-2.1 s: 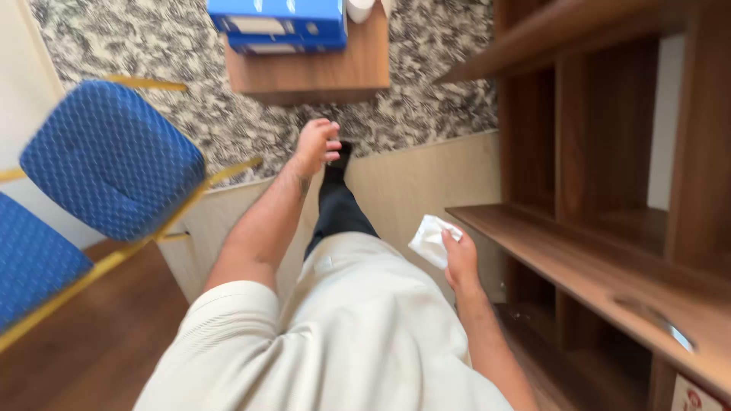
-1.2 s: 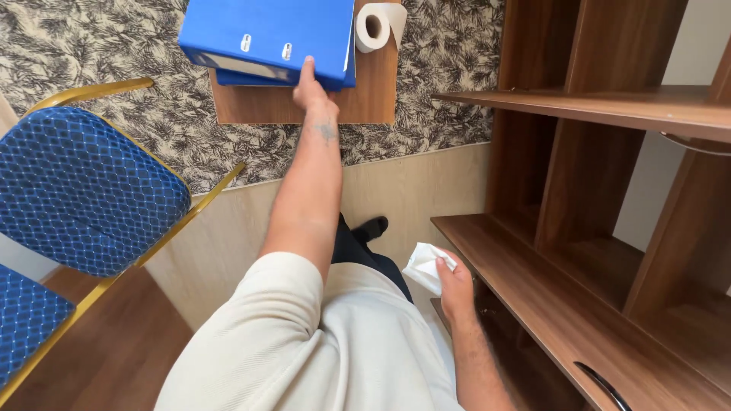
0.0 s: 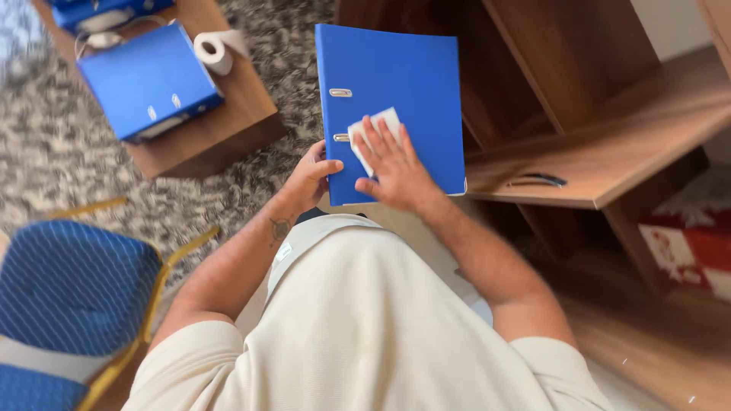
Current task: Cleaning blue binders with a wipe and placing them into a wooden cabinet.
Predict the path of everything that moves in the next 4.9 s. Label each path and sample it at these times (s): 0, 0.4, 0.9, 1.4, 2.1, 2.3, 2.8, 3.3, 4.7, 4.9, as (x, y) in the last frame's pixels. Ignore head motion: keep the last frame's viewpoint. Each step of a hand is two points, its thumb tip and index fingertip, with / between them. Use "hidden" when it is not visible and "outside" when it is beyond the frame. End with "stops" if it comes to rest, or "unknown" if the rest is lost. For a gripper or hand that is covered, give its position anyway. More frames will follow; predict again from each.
white folded wipe: (375, 137) (459, 64) (437, 95) (361, 168) (482, 114) (490, 175) (526, 189) (508, 164) (454, 50) (389, 113)
blue lever arch binder: (391, 112) (426, 134) (358, 86) (336, 68) (417, 106) (469, 144) (491, 143) (436, 118) (411, 91) (420, 76)
left hand: (342, 163)/(344, 141) (355, 172)/(364, 145) (294, 126)/(319, 98) (290, 104)/(318, 81) (368, 191)/(367, 126) (391, 194)/(399, 135) (419, 167)/(446, 153) (372, 83)/(373, 88) (367, 92)/(378, 116) (362, 85)/(376, 109)
right hand: (355, 186)/(357, 134) (428, 84)/(456, 50) (394, 116)/(434, 84) (322, 193)/(359, 158) (398, 121)/(476, 114) (437, 140)/(487, 138) (510, 185)/(517, 154) (480, 159)/(485, 135) (408, 119)/(455, 52) (345, 186)/(385, 103)

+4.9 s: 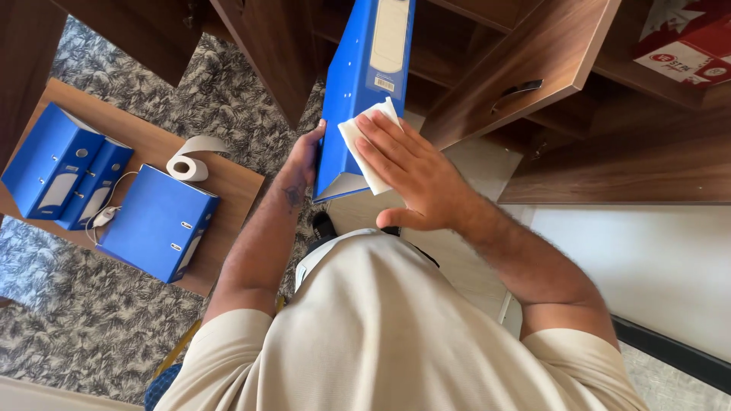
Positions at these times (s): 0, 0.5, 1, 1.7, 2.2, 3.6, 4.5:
white folded wipe: (369, 143) (435, 79) (384, 30) (362, 87) (428, 71) (480, 142) (489, 122)
blue lever arch binder: (365, 86) (373, 102) (384, 110) (377, 85) (363, 90) (384, 96) (441, 55)
left hand: (322, 120)/(346, 128) (318, 117)/(323, 116) (340, 131)/(341, 119) (326, 117)/(335, 108) (311, 112)/(327, 111) (315, 109)/(334, 103) outside
right hand: (378, 225)/(359, 135) (410, 121)/(432, 63) (354, 70)/(382, 17) (336, 135)/(361, 81) (393, 101)/(426, 64) (481, 150)/(475, 124) (458, 134)/(475, 88)

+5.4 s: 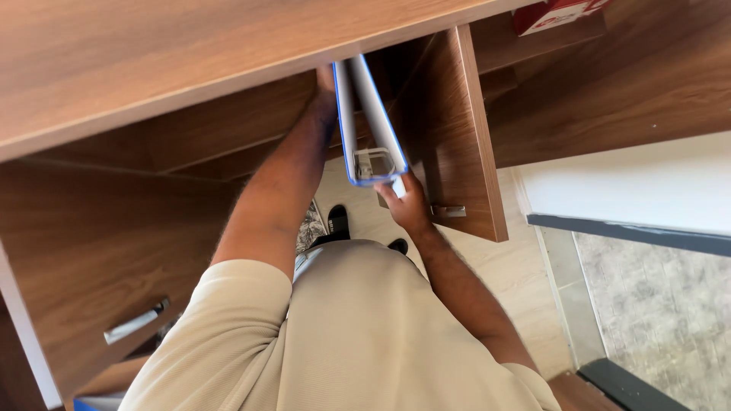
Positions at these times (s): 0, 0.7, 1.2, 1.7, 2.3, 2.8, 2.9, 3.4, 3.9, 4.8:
white folded wipe: (397, 186) (409, 140) (405, 184) (383, 195) (340, 319) (293, 356) (291, 355) (283, 361) (290, 347) (256, 345)
blue lever arch binder: (370, 123) (425, 68) (405, 59) (286, 160) stops
blue lever arch binder: (238, 407) (238, 407) (238, 407) (238, 407) (238, 407) (238, 407) (238, 407) (230, 401) outside outside
left hand: (345, 59)/(357, 59) (412, 97)/(378, 55) (398, 71)/(359, 45) (337, 227)/(305, 219) (305, 391)/(306, 399) (272, 393)/(289, 386) (272, 392)/(288, 382) (269, 393)/(284, 369) (248, 407)/(266, 405) outside
right hand: (375, 187)/(384, 164) (409, 137)/(406, 129) (406, 181)/(396, 180) (387, 196)/(380, 193) (337, 319)/(335, 317) (288, 357)/(295, 353) (286, 358)/(295, 354) (278, 363)/(287, 359) (285, 350)/(294, 346) (256, 347)/(259, 343)

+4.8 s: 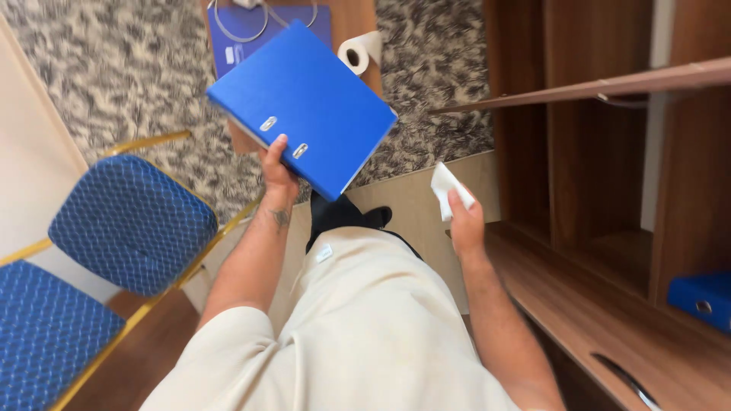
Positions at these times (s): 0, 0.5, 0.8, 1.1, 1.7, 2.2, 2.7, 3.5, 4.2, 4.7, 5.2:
white folded wipe: (449, 188) (466, 182) (474, 131) (486, 74) (497, 109) (450, 166) (443, 195) (547, 216) (533, 246) (550, 247) (573, 249)
blue lever arch binder: (304, 110) (504, 141) (526, 149) (542, 161) (563, 163) (539, 145) (508, 128) (550, 165) (535, 173) (547, 180) (533, 192)
left hand: (278, 139)/(273, 127) (438, 134)/(436, 114) (444, 134)/(449, 111) (459, 149)/(461, 119) (468, 159)/(478, 126) (449, 145)/(459, 106) (431, 124)/(441, 103) (477, 171)/(499, 152) (456, 154)/(462, 111) (469, 189)/(460, 106) (473, 194)/(461, 110)
right hand: (453, 194)/(445, 187) (433, 225)/(469, 168) (440, 168)/(480, 109) (450, 111)/(479, 48) (464, 136)/(503, 87) (421, 199)/(448, 152) (428, 221)/(457, 178) (497, 229)/(517, 183) (474, 253)/(524, 204) (504, 259)/(516, 219) (493, 266)/(542, 202)

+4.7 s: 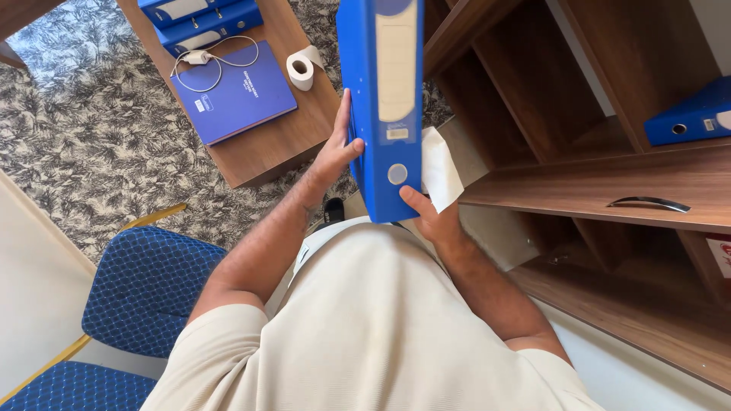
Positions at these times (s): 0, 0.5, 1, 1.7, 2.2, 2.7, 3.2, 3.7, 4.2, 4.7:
white folded wipe: (440, 169) (439, 155) (398, 156) (412, 140) (387, 46) (319, 152) (387, 127) (406, 59) (333, 34) (337, 102)
blue lever arch binder: (386, 103) (379, 114) (372, 117) (352, 100) (357, 114) (356, 91) (342, 89) (359, 96) (358, 82) (342, 74)
left hand: (360, 142)/(346, 91) (374, 152)/(347, 93) (342, 135)/(352, 115) (310, 109)/(326, 117) (319, 118)/(341, 131) (313, 116)/(341, 125) (287, 103)/(296, 111) (310, 115)/(313, 109) (305, 108)/(310, 99) (283, 91)/(293, 87)
right hand: (405, 189)/(410, 157) (383, 188)/(408, 130) (366, 171)/(376, 141) (376, 159)/(382, 133) (367, 76)/(397, 10) (329, 184)/(308, 129) (382, 154)/(375, 112) (380, 85)/(406, 42) (314, 65)/(335, 15) (314, 138)/(341, 84)

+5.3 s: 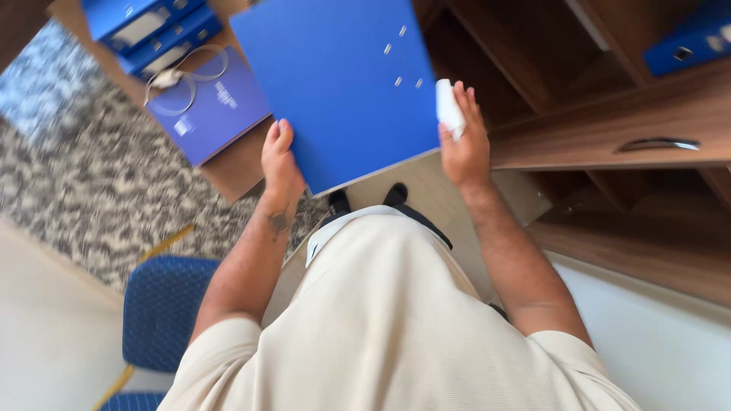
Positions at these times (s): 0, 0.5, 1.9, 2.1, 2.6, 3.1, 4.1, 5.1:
white folded wipe: (450, 110) (574, 171) (591, 124) (647, 83) (673, 71) (641, 77) (622, 121) (460, 149)
blue lever arch binder: (340, 89) (608, 118) outside outside outside outside outside outside
left hand: (283, 120)/(293, 115) (419, 103)/(428, 98) outside outside (706, 20)/outside outside outside (355, 177)/(347, 175)
right hand: (442, 125)/(449, 92) (555, 178)/(539, 162) (589, 110)/(593, 97) (630, 69)/(629, 69) (666, 61)/(655, 62) (645, 74)/(625, 74) (624, 123)/(603, 125) (464, 148)/(452, 146)

